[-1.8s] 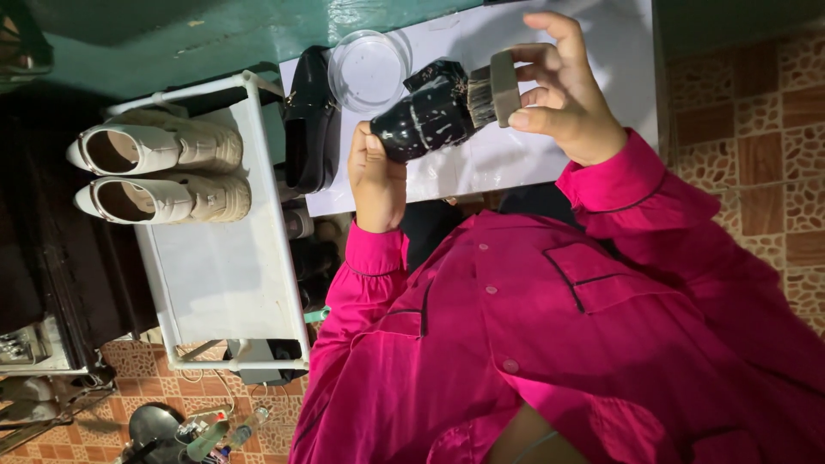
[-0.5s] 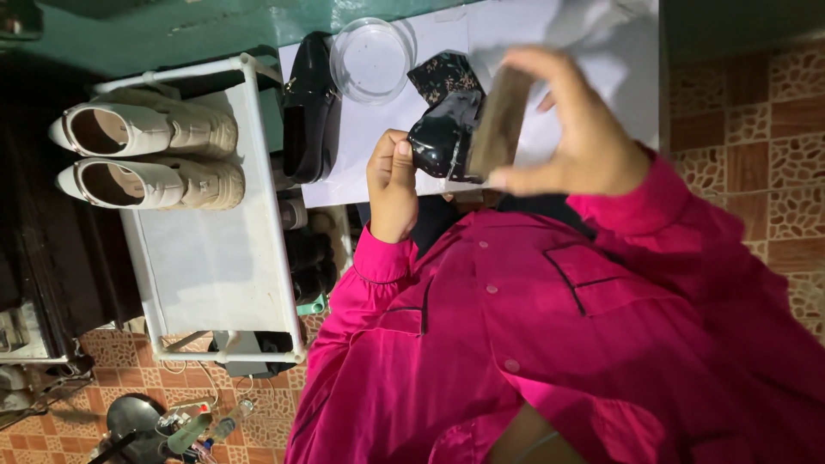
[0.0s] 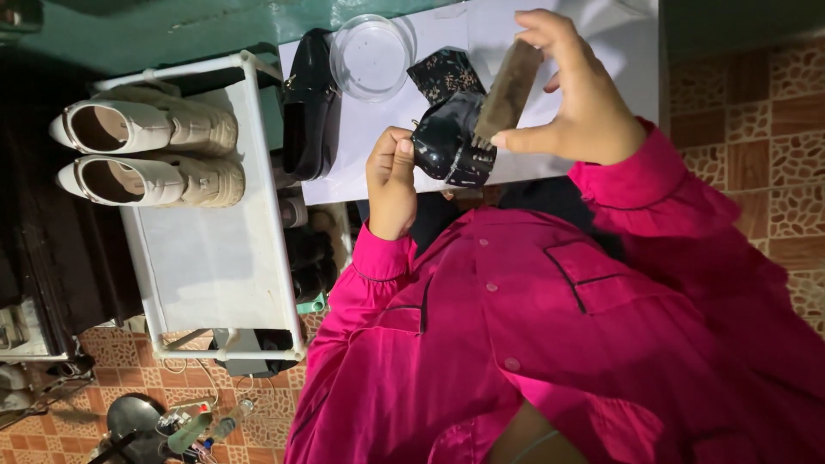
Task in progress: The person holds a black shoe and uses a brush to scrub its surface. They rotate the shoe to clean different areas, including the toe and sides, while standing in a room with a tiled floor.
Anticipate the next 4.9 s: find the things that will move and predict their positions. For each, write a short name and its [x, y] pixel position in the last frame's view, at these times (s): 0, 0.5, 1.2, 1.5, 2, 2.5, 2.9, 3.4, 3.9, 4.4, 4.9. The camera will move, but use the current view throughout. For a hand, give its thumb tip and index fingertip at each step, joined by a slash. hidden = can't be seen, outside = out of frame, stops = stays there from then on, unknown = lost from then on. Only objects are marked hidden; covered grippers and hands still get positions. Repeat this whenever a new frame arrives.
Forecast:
black heeled shoe with soap flecks: [452, 142] [456, 148] [452, 149] [447, 149] [440, 149] [422, 162] [417, 164] [417, 167] stops
wooden shoe brush: [507, 93] [494, 94] [487, 92] [487, 89] [501, 81] [507, 81] [483, 105] [485, 92] [470, 90] [461, 88] [454, 87]
left hand: [405, 139]/[418, 151] [411, 144]/[422, 160] [406, 141]/[416, 158] [402, 146]/[413, 161] [392, 147]/[404, 163] [375, 162]/[382, 176] [371, 159]/[379, 174] [373, 174]/[380, 189] [379, 170]/[381, 186] stops
right hand: [503, 144]/[521, 23] [490, 130]/[505, 27] [486, 124]/[505, 37] [481, 110]/[502, 32] [489, 100]/[510, 32] [501, 95]/[527, 31] [474, 129]/[487, 62] [471, 121]/[489, 49] [456, 120]/[469, 46] [448, 116]/[461, 41] [446, 116]/[455, 44]

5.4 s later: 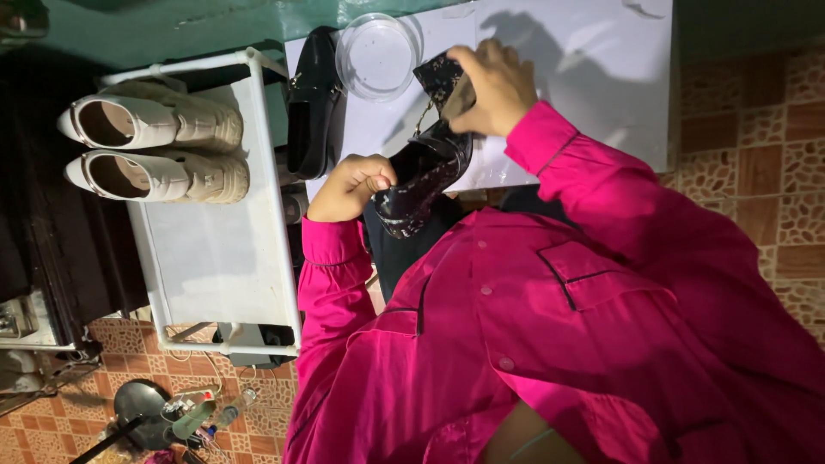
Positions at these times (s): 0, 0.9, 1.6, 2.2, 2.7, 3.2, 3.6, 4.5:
black heeled shoe with soap flecks: [421, 177] [421, 147] [431, 123] [425, 103] [424, 101] [424, 102] [400, 118] [406, 113]
wooden shoe brush: [459, 101] [630, 25] [669, 18] [631, 18] [633, 21] [557, 55] [462, 102] [467, 122]
left hand: [386, 176]/[391, 191] [368, 140]/[377, 156] [367, 118]/[380, 127] [358, 90]/[369, 94] [360, 91]/[381, 101] [359, 104]/[386, 89] [345, 115]/[369, 112] [355, 105]/[375, 120]
right hand: [455, 127]/[450, 56] [649, 30]/outside [646, 38]/[704, 13] [583, 55]/outside [586, 54]/outside [555, 66]/outside [456, 160]/[493, 41] [457, 175]/[497, 103]

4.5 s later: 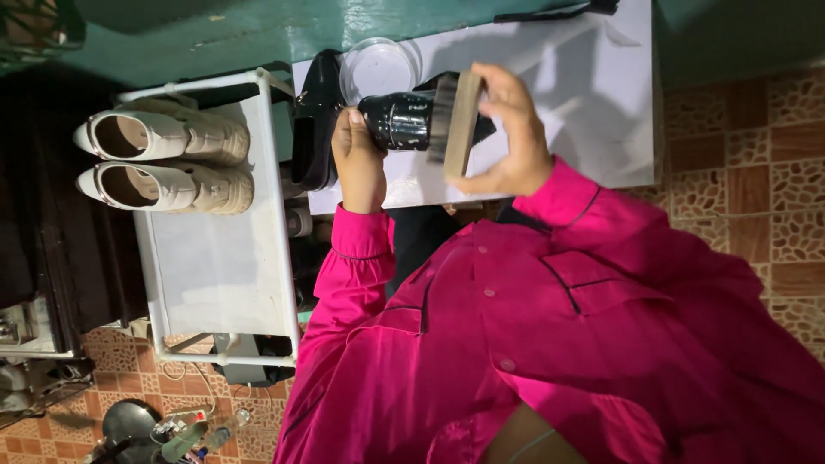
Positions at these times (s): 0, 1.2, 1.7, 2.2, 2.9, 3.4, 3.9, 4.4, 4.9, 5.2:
black heeled shoe with soap flecks: [401, 120] [413, 114] [404, 117] [399, 128] [402, 151] [423, 163] [442, 163] [441, 171] [461, 170] [470, 158]
wooden shoe brush: [456, 124] [474, 98] [466, 93] [469, 110] [475, 111] [492, 113] [503, 119] [486, 136] [501, 126] [509, 117]
left hand: [353, 111]/[371, 125] [350, 119]/[369, 119] [337, 131]/[353, 129] [332, 145]/[347, 138] [346, 151]/[359, 154] [378, 151]/[385, 166] [397, 149]/[403, 169] [408, 149]/[412, 168] [425, 151]/[431, 170] [436, 152]/[441, 169]
right hand: [447, 175]/[483, 105] [459, 119]/[500, 43] [453, 97]/[477, 49] [456, 121]/[475, 65] [460, 128]/[483, 61] [468, 130]/[499, 64] [486, 120]/[504, 89] [465, 152]/[477, 100] [476, 146]/[501, 83] [484, 154]/[513, 74]

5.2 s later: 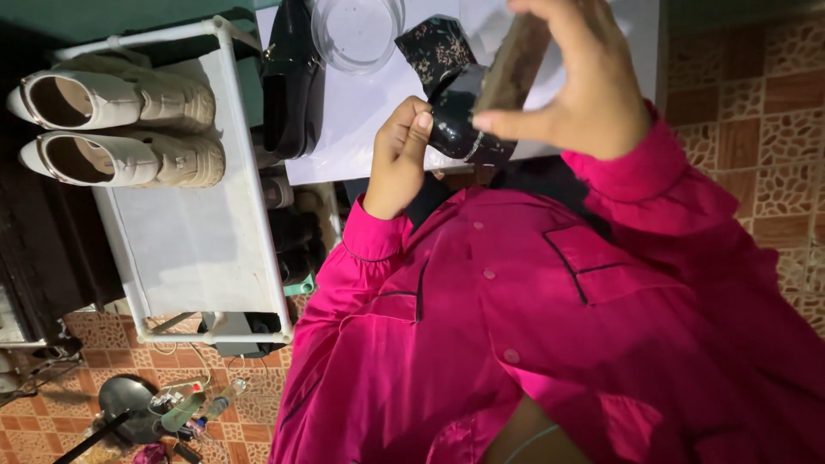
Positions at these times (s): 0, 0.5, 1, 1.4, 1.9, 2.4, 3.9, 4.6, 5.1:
black heeled shoe with soap flecks: [464, 119] [442, 85] [444, 59] [451, 56] [451, 59] [448, 61] [433, 45] [422, 44] [410, 52]
wooden shoe brush: [511, 70] [503, 61] [480, 67] [485, 47] [491, 50] [462, 78] [492, 43] [472, 75] [465, 69]
left hand: [426, 113]/[431, 133] [397, 97]/[413, 112] [401, 112]/[433, 84] [389, 126]/[453, 76] [396, 131]/[451, 78] [402, 133]/[455, 88] [407, 136]/[420, 55] [389, 143]/[429, 63] [387, 138]/[411, 72]
right hand: [480, 114]/[517, 15] [470, 120]/[514, 24] [449, 129]/[504, 33] [438, 108]/[473, 42] [451, 125]/[461, 19] [431, 138]/[437, 68] [460, 100]/[507, 5] [451, 134]/[493, 41] [459, 120]/[497, 13]

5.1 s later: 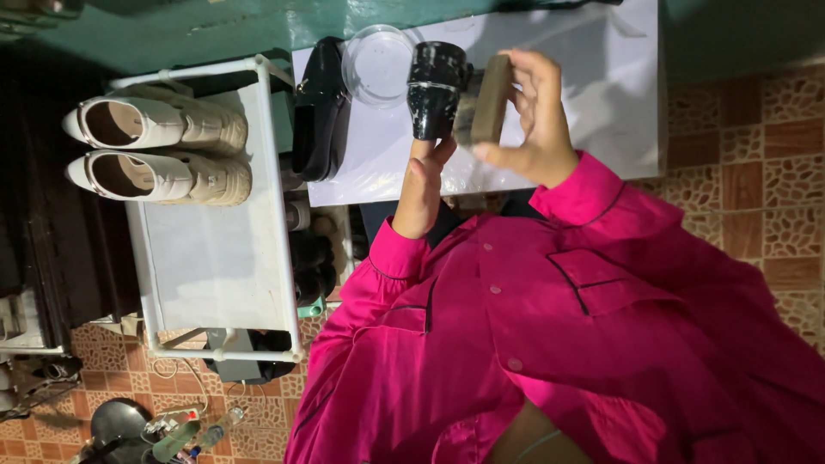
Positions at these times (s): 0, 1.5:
black heeled shoe with soap flecks: [436, 89] [434, 107]
left hand: [412, 162]/[435, 107] [460, 157]/[457, 151]
right hand: [478, 149]/[514, 59] [478, 103]/[503, 39]

